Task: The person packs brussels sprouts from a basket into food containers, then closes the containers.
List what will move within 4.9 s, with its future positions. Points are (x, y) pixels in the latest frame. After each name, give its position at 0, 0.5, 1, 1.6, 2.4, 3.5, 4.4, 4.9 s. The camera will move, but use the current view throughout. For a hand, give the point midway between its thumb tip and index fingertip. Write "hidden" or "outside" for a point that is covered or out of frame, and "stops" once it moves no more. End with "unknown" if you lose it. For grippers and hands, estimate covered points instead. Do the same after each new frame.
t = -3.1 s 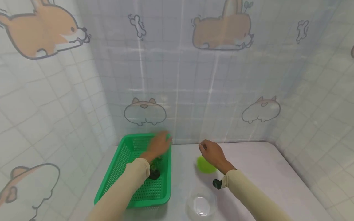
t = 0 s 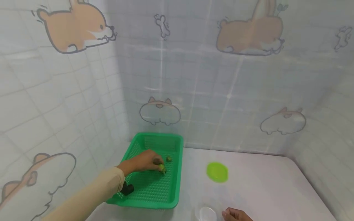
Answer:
light green brussels sprout: (161, 168) (169, 164) (191, 180) (207, 192) (215, 206) (215, 214) stops
left hand: (157, 169) (166, 167) (186, 183) (204, 197) (213, 211) (213, 220) (212, 218) (206, 195)

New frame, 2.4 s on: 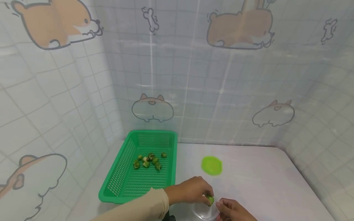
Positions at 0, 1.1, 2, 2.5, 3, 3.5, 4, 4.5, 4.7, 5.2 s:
light green brussels sprout: (210, 200) (209, 207) stops
left hand: (207, 205) (208, 213) (207, 212) (200, 190) (163, 161) (157, 165) stops

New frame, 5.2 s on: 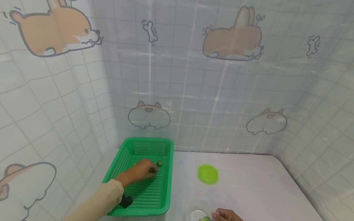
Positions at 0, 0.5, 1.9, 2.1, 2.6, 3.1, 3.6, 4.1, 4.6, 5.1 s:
dark green brussels sprout: (153, 171) (153, 165) (195, 190) (198, 194) (202, 200) (204, 202) (204, 205) (204, 207) (203, 208) (201, 210)
left hand: (151, 176) (153, 171) (194, 196) (197, 199) (201, 207) (203, 209) (202, 214) (203, 215) (201, 215) (199, 214)

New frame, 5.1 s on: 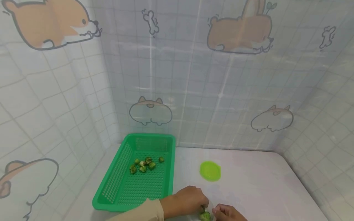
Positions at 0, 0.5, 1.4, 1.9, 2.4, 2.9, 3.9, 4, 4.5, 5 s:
left hand: (200, 213) (199, 205) (160, 169) (149, 167) (141, 167) (140, 169) (140, 171) (140, 171) (143, 170) (145, 169)

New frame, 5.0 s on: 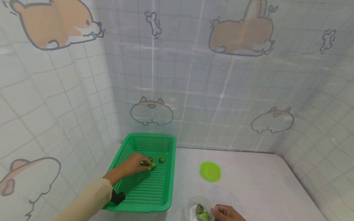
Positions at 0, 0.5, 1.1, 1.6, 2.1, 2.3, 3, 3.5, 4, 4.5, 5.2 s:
round green brussels sprout: (149, 168) (152, 166) (163, 169) (176, 180) (186, 190) (190, 195) (197, 203) (196, 203) (196, 208) (192, 214) (192, 214)
left hand: (145, 169) (148, 170) (160, 172) (172, 182) (183, 194) (187, 199) (193, 207) (193, 211) (193, 214) (192, 214) (190, 202)

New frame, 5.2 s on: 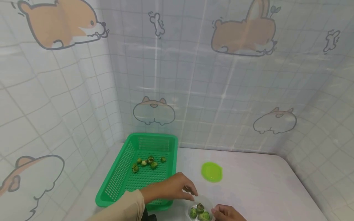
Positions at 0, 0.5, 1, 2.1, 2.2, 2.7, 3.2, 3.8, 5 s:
left hand: (191, 202) (183, 191) (170, 184) (139, 167) (138, 167) (135, 168) (130, 169) (130, 170) (133, 171)

